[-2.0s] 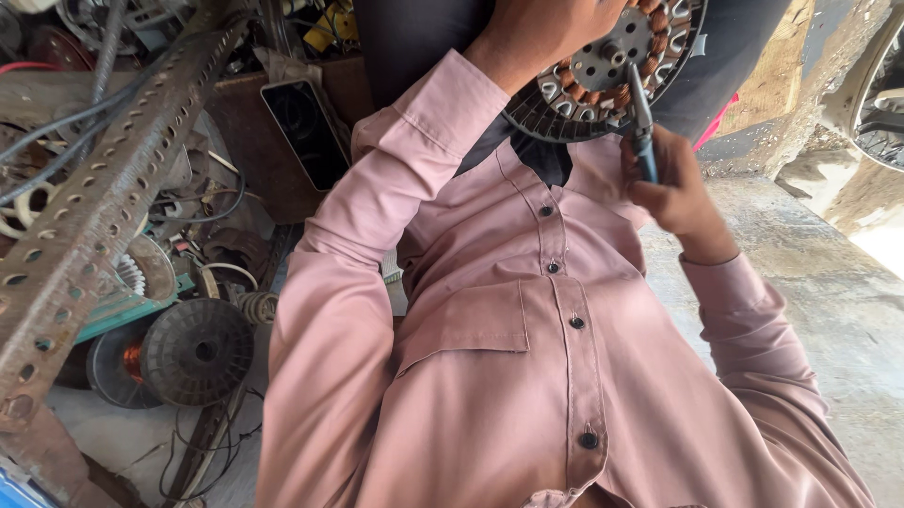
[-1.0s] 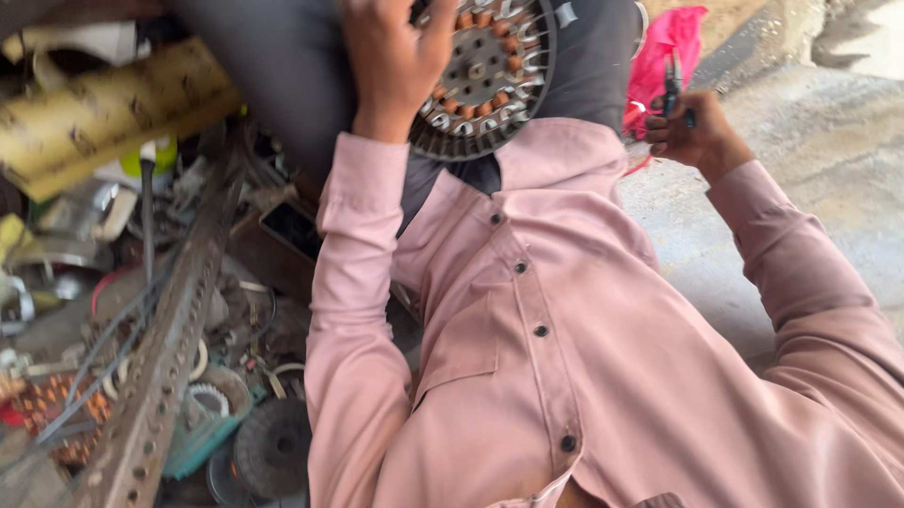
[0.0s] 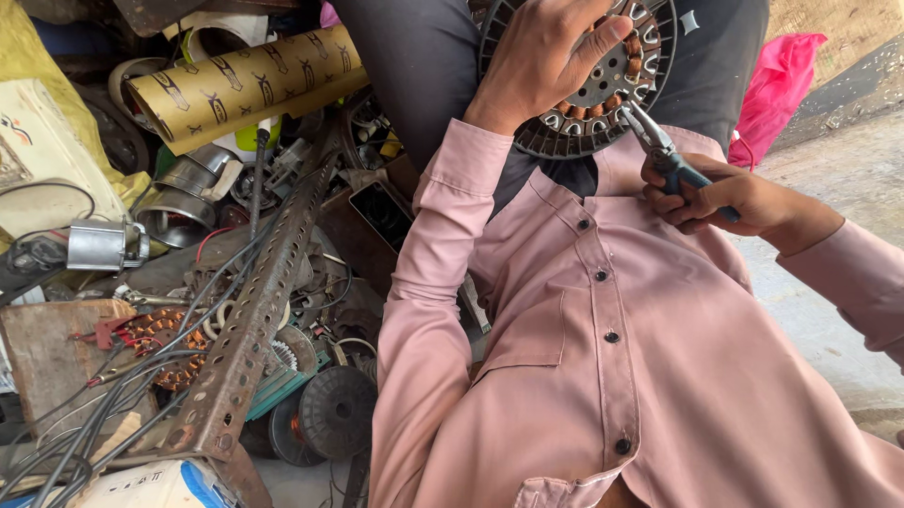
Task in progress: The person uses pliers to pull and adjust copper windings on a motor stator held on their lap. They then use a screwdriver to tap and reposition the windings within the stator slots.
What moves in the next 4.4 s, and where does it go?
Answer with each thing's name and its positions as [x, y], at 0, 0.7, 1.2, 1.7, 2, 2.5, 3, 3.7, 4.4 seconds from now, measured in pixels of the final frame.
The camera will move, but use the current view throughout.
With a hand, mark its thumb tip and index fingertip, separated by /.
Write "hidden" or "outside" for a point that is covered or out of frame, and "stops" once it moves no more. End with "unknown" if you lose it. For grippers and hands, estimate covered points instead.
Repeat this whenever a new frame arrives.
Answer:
needle-nose pliers with teal handles: [668, 159] [632, 137] [765, 86] [780, 112] [687, 152] [669, 159] [640, 139] [742, 113] [782, 116]
motor stator in round black housing: [582, 68] [578, 62] [583, 63] [603, 70] [599, 71] [593, 73] [593, 62] [592, 69] [615, 73]
left hand: [627, 26]/[606, 20] [620, 15]/outside [616, 17]/outside outside [621, 32]/outside [628, 33]/outside [621, 27]/outside [629, 33]/[626, 3] [469, 54]/[472, 56]
right hand: [699, 215]/[660, 186] [630, 175]/[647, 151] [733, 140]/[751, 121] [767, 141]/[769, 131] [698, 212]/[675, 179] [694, 205]/[662, 185] [636, 178]/[627, 147] [717, 165]/[723, 152] [771, 159]/[769, 145]

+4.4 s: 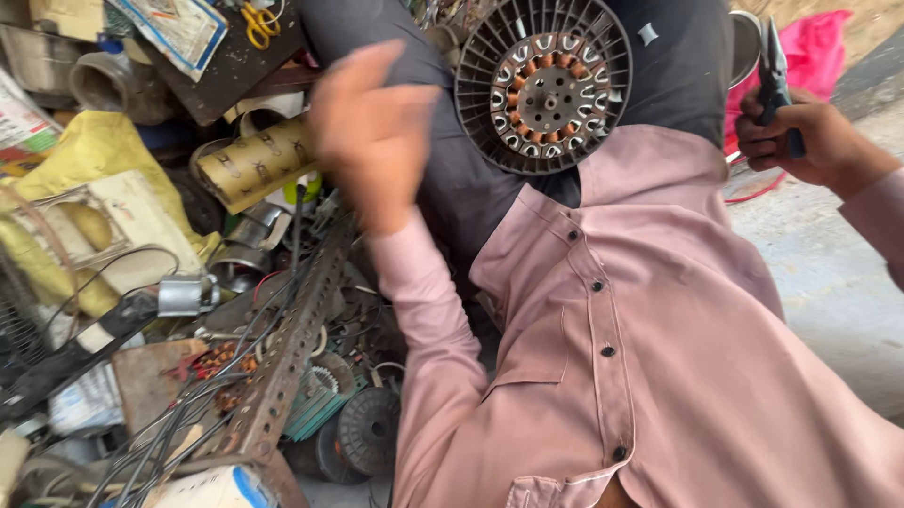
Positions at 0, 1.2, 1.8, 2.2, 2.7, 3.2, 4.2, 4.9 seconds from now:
needle-nose pliers with teal handles: [775, 87] [598, 147] [782, 77] [765, 110] [785, 112] [780, 66] [634, 147] [596, 153]
motor stator in round black housing: [545, 93] [535, 81] [546, 86] [545, 75] [538, 95] [548, 89] [537, 87] [534, 85]
left hand: [417, 104]/[417, 106] [553, 44]/[550, 23] [543, 91]/[529, 89] [542, 113]/[531, 118] [766, 95]/[751, 38] [580, 51]/[585, 22] [555, 59]/[551, 15] [548, 54]/[548, 8]
right hand: [773, 132]/[770, 118] [598, 187]/[594, 170] [758, 121]/[769, 116] [754, 138]/[762, 133] [760, 122]/[780, 127] [767, 87]/[771, 73] [655, 185]/[649, 173] [597, 182]/[595, 168]

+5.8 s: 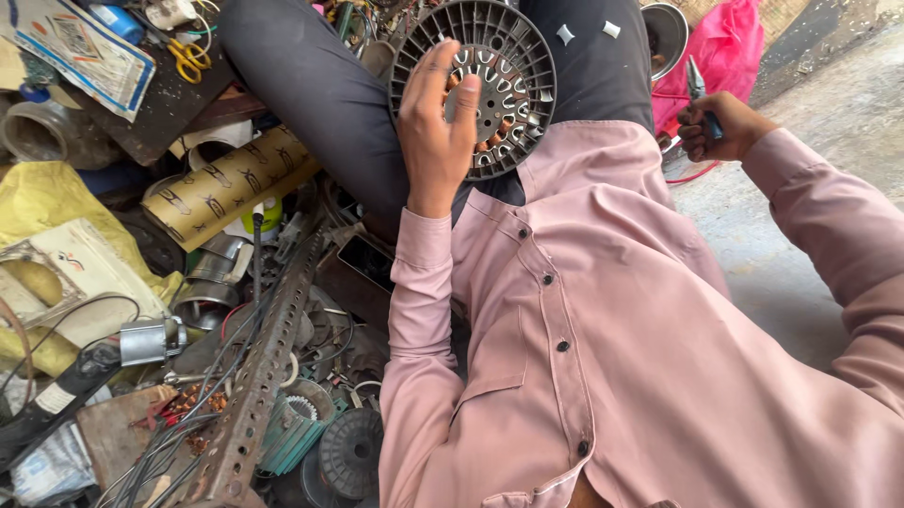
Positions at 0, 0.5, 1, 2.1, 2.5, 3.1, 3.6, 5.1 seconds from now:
needle-nose pliers with teal handles: [699, 96] [658, 34] [616, 29] [578, 160] [576, 136] [560, 149] [568, 138] [581, 160]
left hand: [472, 75]/[454, 40] [478, 78]/[464, 43] [468, 82]/[456, 49] [492, 72]/[494, 48] [490, 69]/[493, 39] [496, 66]/[493, 34] [483, 56]/[490, 38] [461, 65]/[453, 2]
right hand: [689, 120]/[695, 117] [653, 67]/outside [615, 73]/[583, 31] [606, 202]/[573, 187] [596, 171]/[584, 157] [582, 200]/[563, 170] [584, 161]/[594, 140] [628, 202]/[588, 187]

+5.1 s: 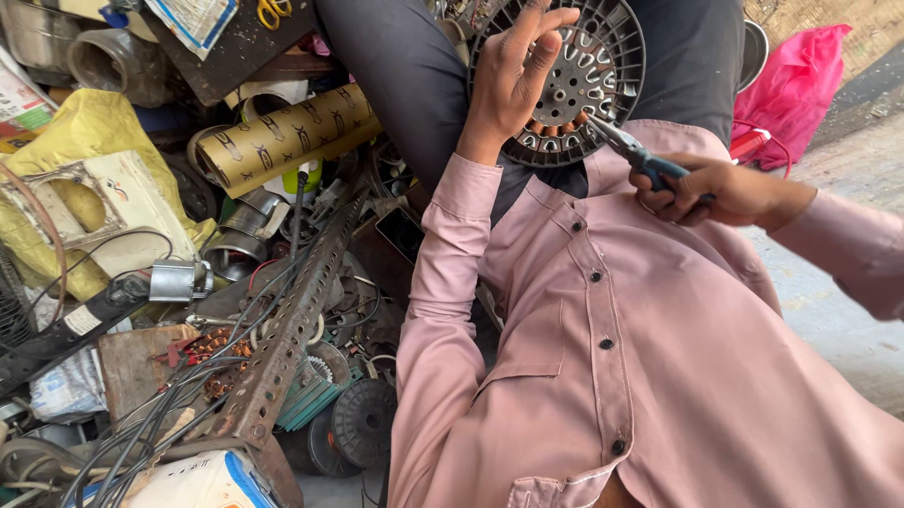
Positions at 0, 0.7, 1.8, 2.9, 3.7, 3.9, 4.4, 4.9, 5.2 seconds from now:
needle-nose pliers with teal handles: [643, 159] [626, 148] [674, 141] [694, 110] [730, 98] [647, 153] [622, 136] [664, 127] [776, 77]
left hand: [553, 40]/outside [554, 23]/outside [563, 28]/[561, 27] [559, 23]/[564, 9] [554, 29]/[544, 15] [563, 37]/[556, 5] stops
right hand: [685, 208]/[645, 188] [633, 184]/[640, 158] [706, 194]/[674, 181] [670, 157]/[681, 141] [749, 146]/[739, 138] [672, 191]/[656, 183] [639, 181]/[634, 149] [657, 171]/[649, 136] [751, 116]/[762, 111]

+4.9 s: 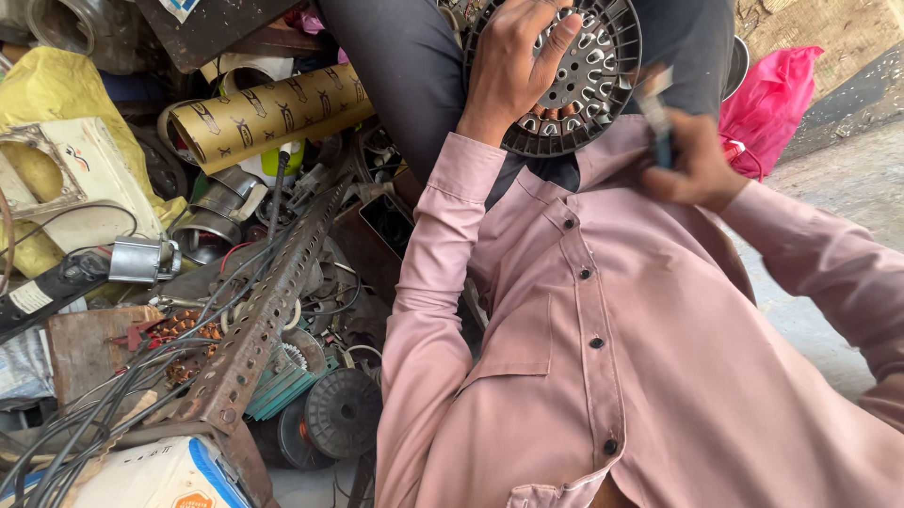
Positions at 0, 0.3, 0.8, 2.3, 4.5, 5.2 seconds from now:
needle-nose pliers with teal handles: [660, 130] [764, 90] [754, 100] [763, 88] [605, 136] [775, 77]
left hand: [574, 19]/outside [575, 25]/outside [571, 28]/outside [575, 33]/outside [573, 13]/[567, 11] [505, 152]/[496, 158]
right hand: [650, 174]/[644, 139] [738, 127]/[749, 122] [752, 128]/[747, 123] [740, 139]/[752, 128] [606, 175]/[617, 162] [752, 120]/[764, 117]

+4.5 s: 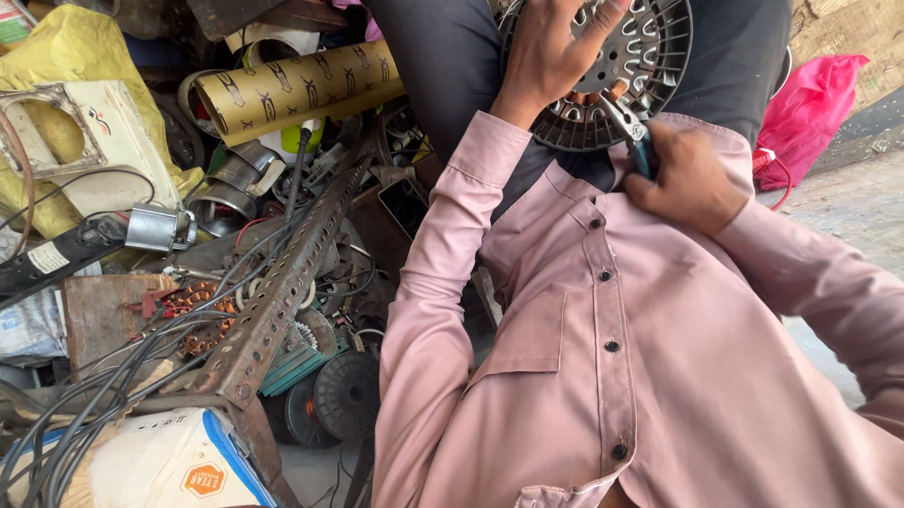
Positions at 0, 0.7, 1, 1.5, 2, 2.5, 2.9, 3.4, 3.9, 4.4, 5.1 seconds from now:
needle-nose pliers with teal handles: [634, 134] [808, 88] [800, 119] [784, 127] [771, 124] [775, 134] [769, 140] [797, 92] [654, 181] [633, 171] [656, 167]
motor stator in round black housing: [596, 56] [584, 62] [584, 61] [590, 62] [581, 65] [592, 68] [592, 68] [593, 84] stops
left hand: [620, 2]/[611, 1] [532, 142]/[523, 148] [530, 138]/[514, 163] [529, 142]/[521, 154] [521, 141]/[511, 161] [710, 148]/[715, 137] [695, 112]/[697, 93] [623, 47]/[625, 16] [623, 52]/[624, 16] [620, 52]/[613, 40] [606, 46]/[606, 19]
right hand: [631, 174]/[644, 161] [780, 130]/[793, 127] [777, 137]/[787, 140] [762, 143]/[773, 147] [750, 139]/[763, 146] [753, 137]/[762, 145] [750, 145]/[755, 150] [776, 141]/[779, 135] [679, 221]/[656, 212] [632, 204]/[622, 203] [645, 197]/[649, 177]

